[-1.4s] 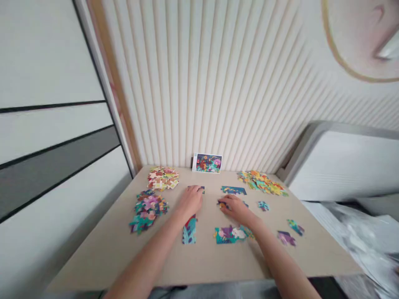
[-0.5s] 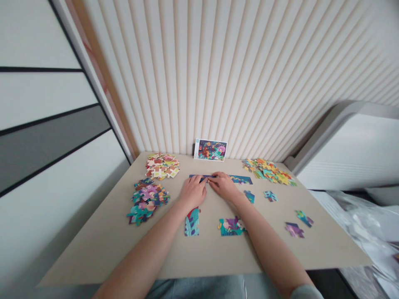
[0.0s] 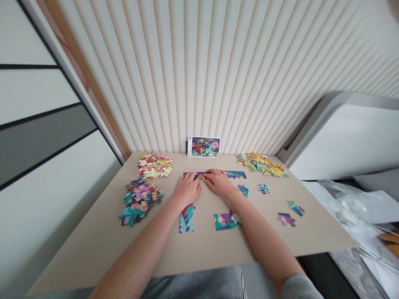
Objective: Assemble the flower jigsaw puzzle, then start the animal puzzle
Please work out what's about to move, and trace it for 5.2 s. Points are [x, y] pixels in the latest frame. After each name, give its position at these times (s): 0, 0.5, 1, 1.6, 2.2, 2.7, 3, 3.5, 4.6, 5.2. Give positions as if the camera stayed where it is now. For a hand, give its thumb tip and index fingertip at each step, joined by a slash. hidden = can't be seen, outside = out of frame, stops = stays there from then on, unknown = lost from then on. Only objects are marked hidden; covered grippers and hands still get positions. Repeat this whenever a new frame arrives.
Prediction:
navy puzzle edge strip: [234, 174] [232, 175] [225, 176] stops
right hand: [206, 179]/[203, 175] [227, 179]/[225, 173] [220, 179]/[216, 175] [220, 178]/[215, 173] [216, 178]/[212, 174] [217, 178]/[210, 174] [217, 179]/[211, 174] [218, 178]/[209, 174] [215, 179]/[208, 175] [216, 178]/[213, 171]

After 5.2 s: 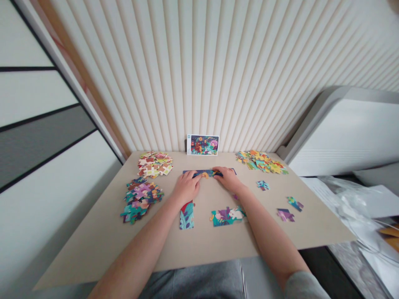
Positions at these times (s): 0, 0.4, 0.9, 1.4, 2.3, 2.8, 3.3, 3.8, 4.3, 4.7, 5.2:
blue and teal leaf puzzle piece: hidden hidden hidden hidden [234, 186] [234, 186] [234, 186] [222, 184] [213, 172] stops
right hand: [216, 176]/[212, 169] [214, 176]/[209, 174] [215, 176]/[211, 169] [221, 178]/[217, 174] [288, 231]/[282, 220] [240, 192]/[240, 183] [236, 188]/[233, 178] [226, 186]/[218, 177] [217, 172]/[209, 172] [214, 176]/[206, 175] [220, 178]/[216, 172]

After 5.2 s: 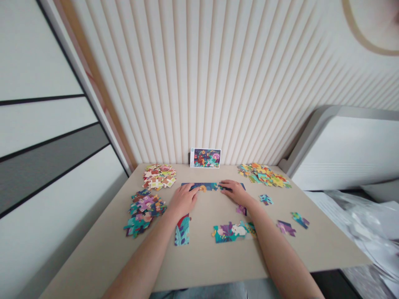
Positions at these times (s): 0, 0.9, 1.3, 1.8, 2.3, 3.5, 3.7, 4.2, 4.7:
green, teal and purple puzzle piece: [300, 220] [300, 220] [300, 220] [300, 220] [300, 220] [300, 220] [301, 220] [297, 219] [280, 216]
left hand: [195, 194]/[200, 188] [199, 193]/[201, 188] [194, 195]/[197, 191] [176, 250]/[182, 237] stops
right hand: [223, 191]/[219, 185] [222, 190]/[216, 187] [247, 189]/[241, 186] [262, 243]/[254, 235] [262, 243]/[253, 235] [308, 230]/[311, 224] [301, 225]/[307, 221] [299, 224]/[305, 221] [284, 212]/[279, 202]

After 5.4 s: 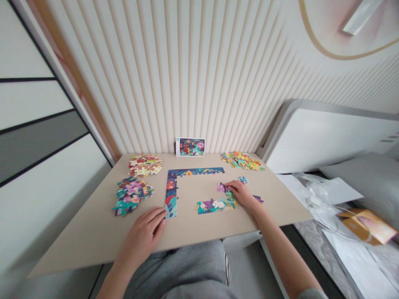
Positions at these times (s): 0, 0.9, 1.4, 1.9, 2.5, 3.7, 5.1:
green, teal and purple puzzle piece: [229, 194] [235, 188] [238, 191] [239, 190] [230, 194] [230, 195] [227, 193]
left hand: [165, 223]/[168, 212] [204, 231]/[209, 218] [204, 231]/[210, 218] [203, 231]/[209, 219] [203, 230]/[209, 219] [203, 230]/[209, 218] [223, 228]/[224, 210]
right hand: [229, 187]/[224, 186] [229, 184]/[229, 179] [235, 195]/[237, 189] [240, 188]/[240, 183] [229, 190]/[224, 189] [233, 200]/[230, 196] [231, 208]/[228, 203]

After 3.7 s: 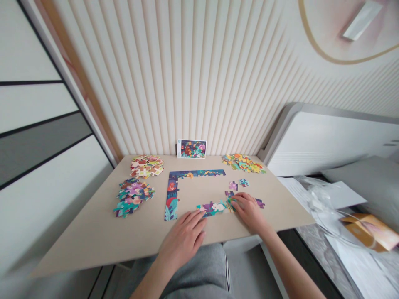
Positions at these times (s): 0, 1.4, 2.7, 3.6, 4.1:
left hand: [203, 233]/[209, 221] [224, 231]/[225, 212] stops
right hand: [234, 203]/[230, 199] [232, 211]/[229, 206] [229, 216]/[225, 205] [229, 215]/[225, 206] [231, 213]/[226, 207]

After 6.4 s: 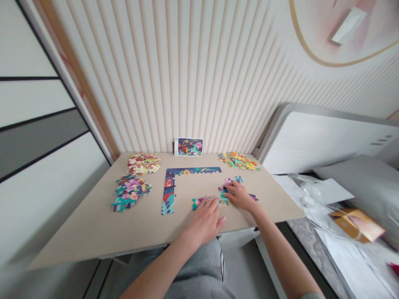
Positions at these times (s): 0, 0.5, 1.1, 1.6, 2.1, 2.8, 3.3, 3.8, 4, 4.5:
left hand: [224, 219]/[222, 209] [227, 216]/[228, 204] [226, 215]/[228, 202] [226, 215]/[227, 202] [227, 217]/[227, 202] [228, 217]/[229, 203] [180, 205]/[187, 194] [128, 212]/[136, 202] [124, 214]/[131, 207] [140, 191]/[140, 183]
right hand: [225, 194]/[223, 187] [225, 188]/[227, 186] [226, 185]/[225, 184] [225, 193]/[224, 188] [225, 192]/[223, 185] [224, 192]/[222, 191] [235, 187]/[234, 184] [233, 189]/[232, 188] stops

